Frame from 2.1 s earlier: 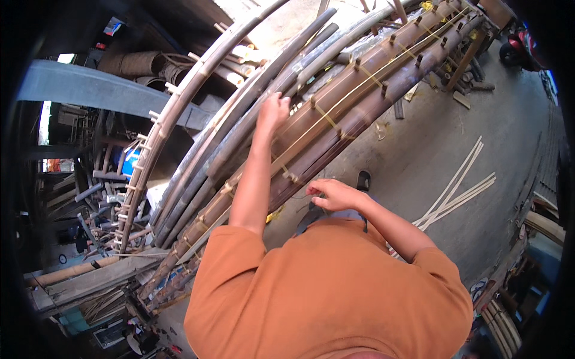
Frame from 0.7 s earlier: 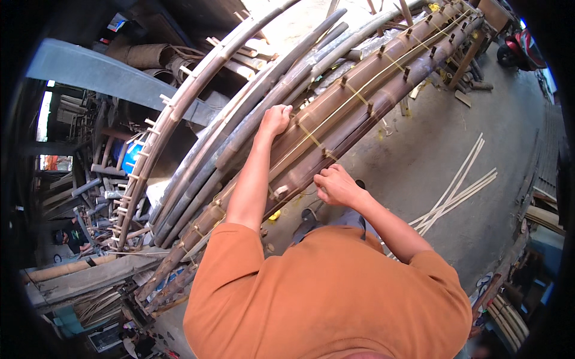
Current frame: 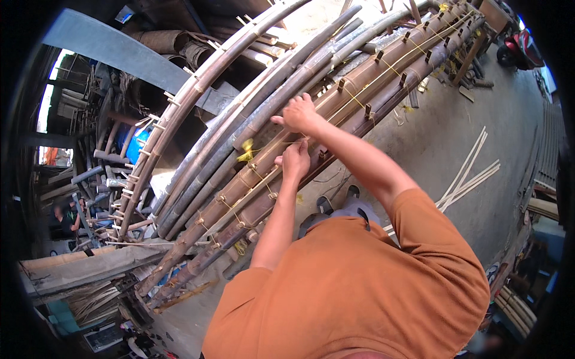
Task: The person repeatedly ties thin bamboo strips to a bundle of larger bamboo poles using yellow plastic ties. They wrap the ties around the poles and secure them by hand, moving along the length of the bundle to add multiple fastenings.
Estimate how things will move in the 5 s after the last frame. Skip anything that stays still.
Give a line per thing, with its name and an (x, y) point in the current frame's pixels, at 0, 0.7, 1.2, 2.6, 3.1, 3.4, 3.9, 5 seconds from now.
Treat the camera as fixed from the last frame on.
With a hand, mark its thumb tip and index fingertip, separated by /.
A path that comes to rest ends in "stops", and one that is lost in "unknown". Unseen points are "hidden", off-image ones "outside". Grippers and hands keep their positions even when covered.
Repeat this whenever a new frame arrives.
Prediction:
yellow tie cord 2: (289, 139) (308, 148) (308, 142) (308, 142) (308, 142) (308, 142) (308, 142) hidden
yellow tie cord 5: hidden hidden hidden hidden (190, 253) (190, 253) (190, 253) (169, 251)
left hand: (305, 142)/(305, 142) (277, 105)/(279, 106) (262, 179)/(258, 175) (223, 181)/(222, 181) (235, 206)/(238, 205) (233, 206)/(236, 205) (214, 177)/(217, 176) (214, 229)/(220, 226)
right hand: (271, 124)/(285, 120) (326, 186)/(334, 190) (303, 190)/(289, 197) (256, 241)/(254, 240) (202, 193)/(217, 192) (243, 250)/(256, 248) (246, 252)/(246, 246) (182, 216)/(192, 222)

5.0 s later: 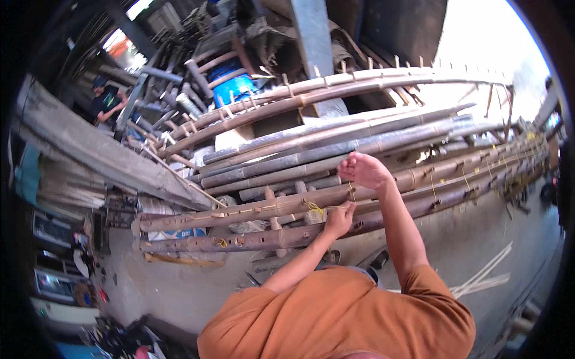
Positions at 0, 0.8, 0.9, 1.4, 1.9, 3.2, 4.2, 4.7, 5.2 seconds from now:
thin bamboo strip: (481, 285) (481, 285) (481, 285) (481, 285) (481, 285) (481, 285) (470, 293) (490, 281) (552, 235)
yellow tie cord 5: (350, 190) (357, 191) (359, 193) (364, 185) (363, 186) (398, 216) hidden hidden hidden
left hand: (355, 205)/(354, 206) (356, 205)/(356, 207) (355, 205)/(354, 208) (355, 204)/(355, 207) (355, 204)/(354, 206) (354, 166)/(348, 162) (431, 303)/(427, 291) (434, 297)/(428, 289) (485, 260)/(482, 254)
right hand: (343, 169)/(342, 183) (346, 170)/(341, 175) (353, 171)/(350, 174) (359, 173)/(357, 181) (357, 170)/(358, 174) (370, 251)/(368, 255) (433, 308)/(432, 311) (452, 299)/(452, 300) (523, 256)/(523, 256)

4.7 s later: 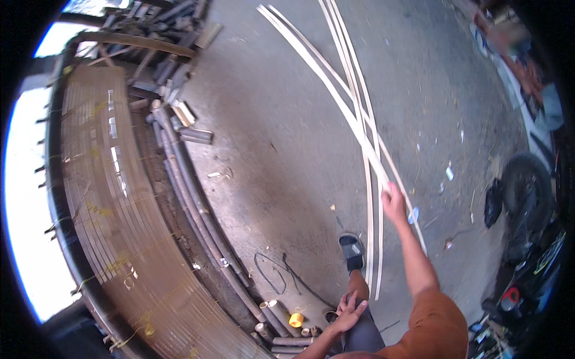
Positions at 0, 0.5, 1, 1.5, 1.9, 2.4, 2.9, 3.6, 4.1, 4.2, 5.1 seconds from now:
thin bamboo strip: (346, 109) hidden hidden (102, 277) (26, 212) (29, 165) (38, 134) (37, 131) (42, 132) (41, 130) (56, 107)
left hand: (367, 304)/(355, 292) (271, 314)/(264, 294) outside outside (60, 270)/(64, 268) (45, 101)/(46, 106) (59, 90)/(61, 93) (57, 87)/(60, 90) (56, 89)/(60, 90) (55, 89)/(60, 89) (71, 62)/(70, 66)
right hand: (386, 193)/(390, 184) (166, 156)/(176, 131) (77, 342)/(68, 324) (133, 342)/(139, 334) (65, 164)/(73, 167) (75, 74)/(79, 78) (69, 67)/(72, 70) unknown

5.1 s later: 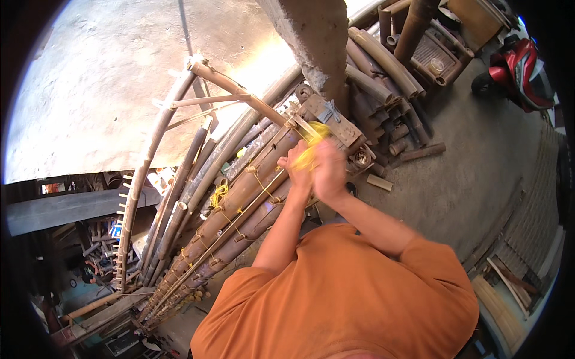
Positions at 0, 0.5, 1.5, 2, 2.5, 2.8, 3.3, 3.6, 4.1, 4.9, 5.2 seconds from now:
thin bamboo strip: (252, 205) (248, 212) (219, 238) (223, 238) (234, 224) (234, 224) (204, 252) (201, 258) (208, 246) (187, 275) (183, 277)
yellow tie cord 7: (312, 144) (342, 194) (304, 147) (304, 147) (304, 147) hidden hidden hidden hidden hidden hidden
yellow tie cord 9: hidden hidden (206, 252) (206, 252) (206, 252) (206, 252) (164, 243) (174, 241) (209, 254) stops
yellow tie cord 10: hidden hidden hidden hidden hidden hidden (187, 272) (187, 272) (181, 271) (172, 269) (198, 289)
left hand: (312, 148)/(305, 145) (306, 147)/(308, 148) (240, 224)/(237, 218) (238, 220)/(242, 215) (205, 182)/(211, 178) (205, 201)/(202, 192) (215, 242)/(216, 237) (214, 245)/(217, 240) (190, 208)/(192, 205) (200, 259)/(202, 255) (196, 259)/(199, 257)
right hand: (314, 157)/(309, 154) (309, 179)/(317, 176) (257, 227)/(252, 230) (201, 206)/(214, 208) (248, 258)/(256, 255) (234, 276)/(231, 268) (181, 240)/(190, 237) (197, 258)/(202, 250) (230, 272)/(238, 273) (171, 255)/(178, 247) (186, 279)/(195, 277)

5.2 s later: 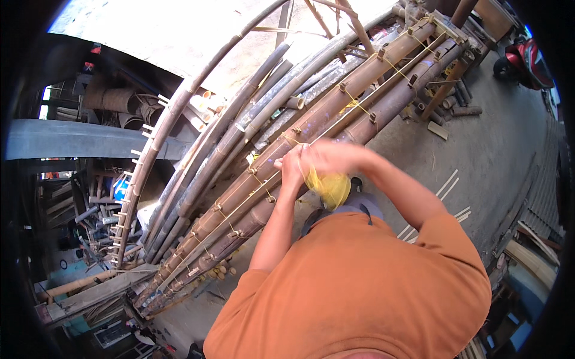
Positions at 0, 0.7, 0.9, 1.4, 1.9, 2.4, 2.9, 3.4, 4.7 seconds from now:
thin bamboo strip: (274, 178) (284, 168) (284, 168) (273, 176) (295, 154) (295, 154) (256, 191) (293, 148) (293, 148)
yellow tie cord 10: (323, 180) (310, 143) (310, 143) (310, 143) hidden hidden hidden hidden hidden
yellow tie cord 11: (261, 184) (261, 184) (266, 190) (211, 158) (261, 186) (259, 189) (259, 189) hidden hidden
yellow tie cord 12: hidden hidden (226, 217) (226, 217) (228, 219) (231, 221) (203, 225) (231, 215) (238, 207)
left hand: (305, 145)/(306, 147) (265, 124)/(265, 125) (265, 186)/(262, 182) (265, 177)/(268, 175) (240, 134)/(246, 134) (228, 212)/(227, 207) (232, 210)/(235, 206) (207, 171)/(215, 171) (202, 234)/(206, 232)
right hand: (298, 164)/(312, 163) (305, 215)/(300, 205) (296, 197)/(290, 201) (230, 151)/(235, 166) (271, 226)/(282, 225) (255, 226)/(250, 227) (195, 199)/(207, 204) (245, 250)/(257, 250) (215, 271)/(224, 269)

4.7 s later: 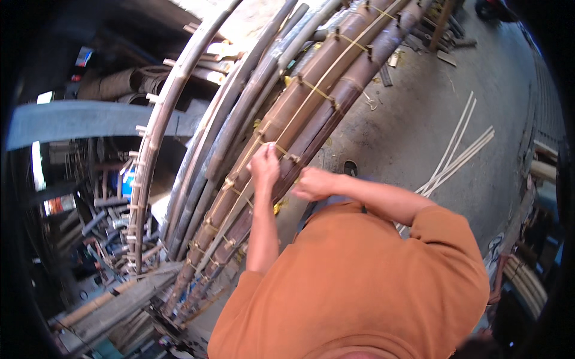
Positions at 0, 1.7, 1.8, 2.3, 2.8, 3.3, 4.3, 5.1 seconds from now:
yellow tie cord 1: (282, 151) (284, 135) (284, 135) hidden hidden hidden hidden hidden
yellow tie cord 3: hidden (224, 230) (224, 230) (201, 226) (180, 222) (232, 226) (229, 217) (229, 217)
yellow tie cord 4: hidden hidden hidden hidden (205, 257) (205, 257) (163, 244) (216, 244)
left hand: (269, 145)/(271, 144) (245, 193)/(248, 189) (243, 191)/(246, 188) (212, 161)/(212, 158) (227, 227)/(225, 220) (220, 222)/(224, 219) (213, 246)/(211, 239) (188, 214)/(190, 210)
right hand: (295, 195)/(306, 191) (246, 225)/(259, 223) (266, 235)/(279, 231) (265, 240)/(260, 232) (188, 237)/(193, 239) (239, 261)/(249, 258) (177, 251)/(185, 248) (234, 272)/(238, 269)

